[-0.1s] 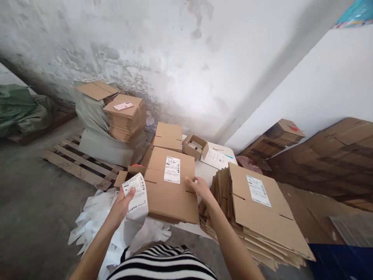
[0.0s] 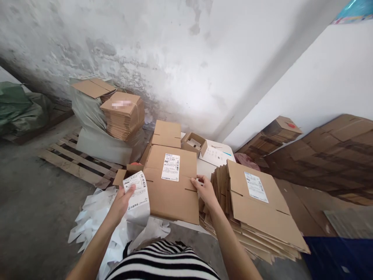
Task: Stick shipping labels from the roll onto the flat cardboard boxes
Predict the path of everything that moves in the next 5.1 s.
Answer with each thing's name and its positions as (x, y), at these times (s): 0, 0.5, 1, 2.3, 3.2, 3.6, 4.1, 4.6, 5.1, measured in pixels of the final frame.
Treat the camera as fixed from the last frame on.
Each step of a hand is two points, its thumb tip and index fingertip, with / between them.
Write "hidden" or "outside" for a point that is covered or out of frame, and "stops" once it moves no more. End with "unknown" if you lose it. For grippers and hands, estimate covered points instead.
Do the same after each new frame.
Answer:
strip of white shipping labels: (137, 194) (137, 197) (145, 186) (139, 197) (151, 193) (120, 193) (135, 202) (144, 193) (145, 196)
flat cardboard box: (170, 183) (181, 175) (259, 200) (259, 200) hidden hidden hidden hidden hidden
flat cardboard box: hidden hidden (174, 183) (175, 184) (263, 202) (263, 202) (263, 202) hidden hidden
flat cardboard box: hidden hidden hidden hidden (168, 181) (168, 181) (171, 184) (260, 201) (260, 201)
white shipping label: hidden hidden hidden hidden hidden (182, 182) (171, 191) (264, 207) (264, 207)
left hand: (138, 184)/(140, 185) (136, 181)/(141, 179) (147, 185)/(145, 170) (142, 185)/(144, 185) (149, 188)/(159, 190) (109, 188)/(114, 180) (134, 191)/(136, 191) (148, 191)/(149, 179) (147, 189)/(157, 188)
right hand: (193, 178)/(194, 177) (206, 180)/(210, 168) unknown

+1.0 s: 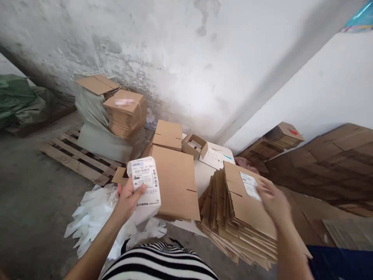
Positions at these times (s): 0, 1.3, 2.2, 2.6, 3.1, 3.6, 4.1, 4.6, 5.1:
strip of white shipping labels: (145, 184) (138, 195) (150, 192) (119, 190) (133, 199) (143, 191) (144, 194) (132, 203) (140, 197)
flat cardboard box: (173, 183) (174, 184) (262, 205) (262, 205) (262, 205) hidden hidden hidden hidden
flat cardboard box: hidden hidden (169, 179) (169, 179) (170, 183) (259, 205) stops
white shipping label: hidden hidden hidden (181, 181) (170, 191) (262, 211) stops
white shipping label: hidden hidden hidden hidden hidden hidden hidden (163, 192) (173, 191)
left hand: (146, 183)/(145, 169) (141, 183)/(143, 183) (148, 186)/(158, 189) (108, 184)/(113, 177) (133, 189)/(135, 189) (147, 189)/(148, 178) (146, 187)/(156, 186) (133, 192)/(136, 190) (144, 192)/(146, 188)

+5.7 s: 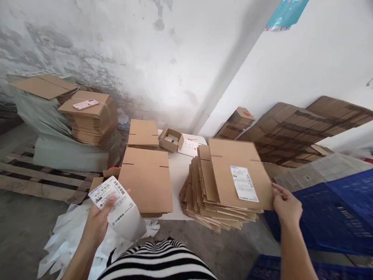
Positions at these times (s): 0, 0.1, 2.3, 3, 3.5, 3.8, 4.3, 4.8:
strip of white shipping labels: (115, 204) (116, 199) (113, 201) (115, 211) (103, 215) (106, 210) (105, 206) (131, 199)
flat cardboard box: (240, 174) (233, 179) hidden hidden hidden hidden hidden hidden
flat cardboard box: (146, 179) (146, 179) (245, 180) (230, 188) (230, 188) (230, 188) (230, 188) hidden
flat cardboard box: hidden hidden (138, 182) (138, 182) (138, 182) (138, 182) (201, 164) (229, 186)
white shipping label: (244, 184) (238, 188) hidden hidden hidden hidden hidden hidden
white shipping label: hidden hidden hidden hidden hidden (143, 192) (207, 180) (234, 194)
left hand: (118, 196)/(117, 185) (125, 196)/(123, 184) (111, 198)/(113, 188) (118, 200)/(131, 196) (95, 204)/(100, 203) (113, 206)/(116, 201) (108, 202)/(111, 199) (141, 218)/(150, 212)
right hand: (271, 187)/(271, 186) (260, 183)/(260, 183) (263, 177)/(270, 181) (130, 212)/(128, 203) unknown

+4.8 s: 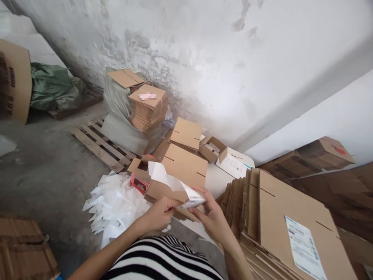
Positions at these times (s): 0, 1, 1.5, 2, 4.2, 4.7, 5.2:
strip of white shipping labels: (176, 188) (148, 188) (155, 193) (168, 186) (156, 186) (162, 190) (150, 191)
flat cardboard box: (184, 171) (184, 171) (214, 184) (298, 227) hidden hidden hidden
flat cardboard box: hidden hidden (176, 169) (176, 169) hidden (302, 233) (302, 233)
white shipping label: hidden (175, 186) (211, 201) (302, 243) hidden hidden hidden
left hand: (183, 210)/(191, 209) (150, 185)/(153, 185) (156, 183)/(162, 184) (179, 202)/(184, 191) (159, 187)/(161, 177) (161, 186)/(174, 191) (149, 184)/(156, 180)

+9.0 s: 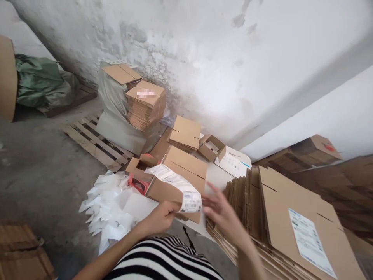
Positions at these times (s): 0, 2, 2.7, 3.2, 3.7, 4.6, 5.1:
strip of white shipping labels: (180, 187) (176, 190) (144, 190) (153, 191) (181, 185) (154, 190) (156, 188)
flat cardboard box: hidden (187, 178) (187, 178) (207, 182) (313, 230) stops
flat cardboard box: hidden hidden hidden hidden (184, 176) (184, 176) (229, 180)
white shipping label: hidden hidden (184, 182) (200, 194) (317, 242) stops
white shipping label: hidden hidden hidden hidden hidden (181, 191) (227, 201)
left hand: (181, 212)/(191, 212) (183, 213)/(189, 207) (142, 183)/(145, 181) (157, 187)/(158, 188) (184, 205)/(189, 207) (152, 186)/(153, 187) (157, 184)/(159, 185)

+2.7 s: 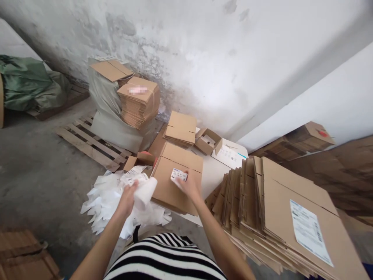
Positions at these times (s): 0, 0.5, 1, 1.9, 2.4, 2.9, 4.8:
strip of white shipping labels: (140, 188) (149, 188) (176, 181) (150, 188) (152, 185) (167, 182) (173, 187)
flat cardboard box: (177, 177) (201, 176) (304, 215) (304, 215) (304, 215) hidden hidden
flat cardboard box: hidden hidden (178, 171) (178, 171) (222, 173) (299, 216) hidden
white shipping label: (179, 177) (196, 188) (308, 226) (308, 226) (308, 226) hidden hidden
white shipping label: hidden hidden hidden (176, 186) (220, 193) (309, 228) hidden
left hand: (138, 181)/(140, 180) (152, 184)/(154, 185) (179, 201)/(184, 202) (148, 184)/(150, 184) (152, 182)/(155, 182) (174, 201)/(177, 191) (179, 206)/(184, 207)
right hand: (183, 174)/(187, 172) (230, 194)/(233, 187) (197, 195)/(197, 187) (175, 183)/(182, 174) (236, 195)/(246, 186) (207, 190)/(207, 180) (203, 199)/(204, 190)

